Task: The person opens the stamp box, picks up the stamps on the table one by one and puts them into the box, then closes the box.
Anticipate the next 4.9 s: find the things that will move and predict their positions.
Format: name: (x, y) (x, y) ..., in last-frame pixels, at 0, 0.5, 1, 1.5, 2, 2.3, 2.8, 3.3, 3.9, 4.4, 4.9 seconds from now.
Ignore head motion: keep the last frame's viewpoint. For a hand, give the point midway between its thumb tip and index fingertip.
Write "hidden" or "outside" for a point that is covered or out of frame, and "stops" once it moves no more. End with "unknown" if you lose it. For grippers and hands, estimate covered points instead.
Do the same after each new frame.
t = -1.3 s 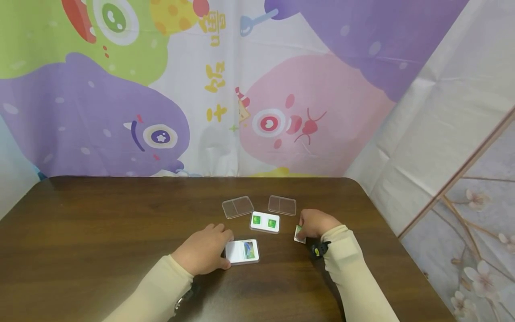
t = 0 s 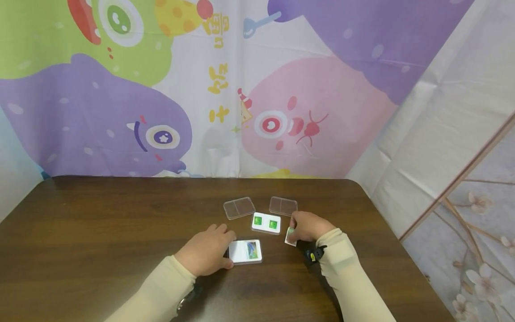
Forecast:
blue-green picture stamp: (291, 236) (290, 235) (291, 232) (290, 225) (287, 215) (285, 214) (284, 214) (281, 217) (255, 228) (239, 248) (240, 248)
right hand: (287, 232) (288, 232) (287, 230) (286, 224) (280, 217) (278, 211) (279, 210) (276, 215) (253, 224) (236, 242) (236, 242)

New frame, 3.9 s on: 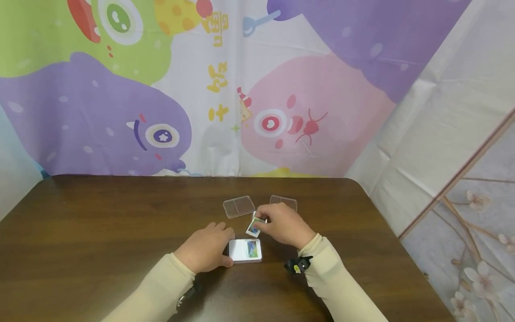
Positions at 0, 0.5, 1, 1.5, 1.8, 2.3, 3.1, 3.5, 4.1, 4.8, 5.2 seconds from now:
blue-green picture stamp: (254, 226) (238, 246) (239, 246) (239, 247) (237, 247) (237, 247) (229, 242) stops
white stamp box with blue stamps: (245, 250) (245, 250) (245, 250) (245, 250) (245, 250) (245, 250) (244, 248) (242, 246) (239, 245) stops
left hand: (231, 248) (230, 249) (231, 248) (231, 248) (230, 248) (230, 248) (230, 247) (228, 246) (225, 244) stops
right hand: (253, 222) (236, 240) (236, 240) (233, 240) (237, 243) (237, 245) (282, 204) (285, 202) (284, 207) (289, 207) (290, 209)

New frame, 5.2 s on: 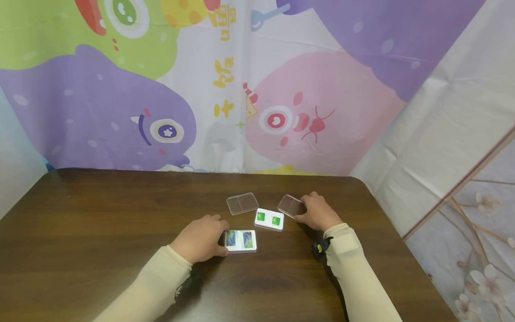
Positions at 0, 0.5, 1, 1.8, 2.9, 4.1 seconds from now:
clear plastic lid: (291, 207) (279, 200) (244, 229) (241, 238) stops
left hand: (227, 239) (226, 239) (226, 240) (228, 238) (234, 238) (243, 237)
right hand: (294, 208) (280, 203) (248, 229) (246, 234) (245, 237) (271, 217)

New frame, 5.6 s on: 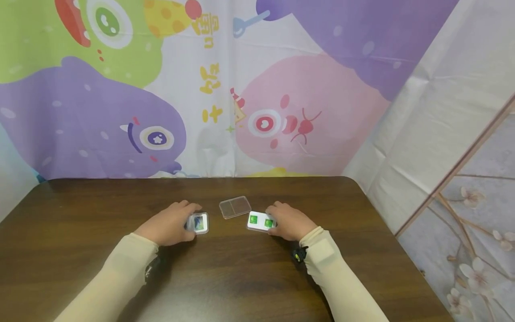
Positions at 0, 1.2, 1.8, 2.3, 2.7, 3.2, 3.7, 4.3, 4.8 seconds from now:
white stamp box with green stamps: (262, 222) (261, 222) (252, 233) (238, 246) (235, 248) stops
clear plastic lid: (194, 223) (183, 221) stops
clear plastic lid: (235, 207) (235, 207) (235, 207) (235, 207) (235, 207) (235, 207) (246, 210) (263, 215) (267, 222)
left hand: (199, 218) (219, 223) (221, 227) (228, 238) (224, 246) stops
right hand: (264, 221) (266, 222) (259, 233) (246, 244) (242, 245) (249, 220) (254, 224) (264, 219) (272, 225)

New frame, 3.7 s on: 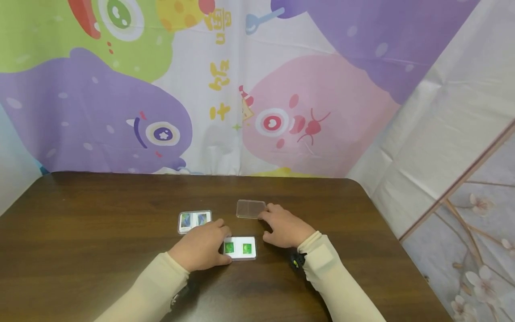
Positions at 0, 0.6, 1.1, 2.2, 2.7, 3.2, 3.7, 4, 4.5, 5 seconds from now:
clear plastic lid: (251, 209) (268, 215) (272, 222) (276, 232) (276, 232) (269, 229) (254, 228) (244, 240) (243, 245) (242, 245)
right hand: (258, 223) (268, 219) (276, 225) (280, 232) (279, 231) (274, 231) (257, 230) (250, 239) (246, 242) (245, 242)

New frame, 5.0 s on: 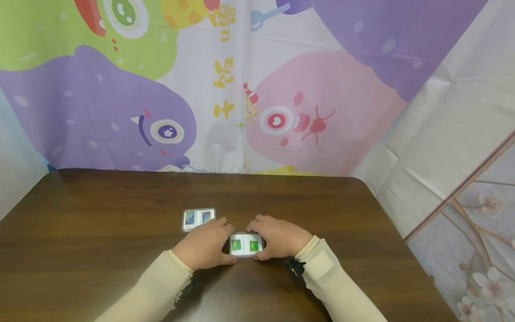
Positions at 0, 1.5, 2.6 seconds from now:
white stamp box with green stamps: (245, 245) (260, 222) hidden
clear plastic lid: (245, 243) (260, 221) hidden
right hand: (249, 241) (261, 218) unknown

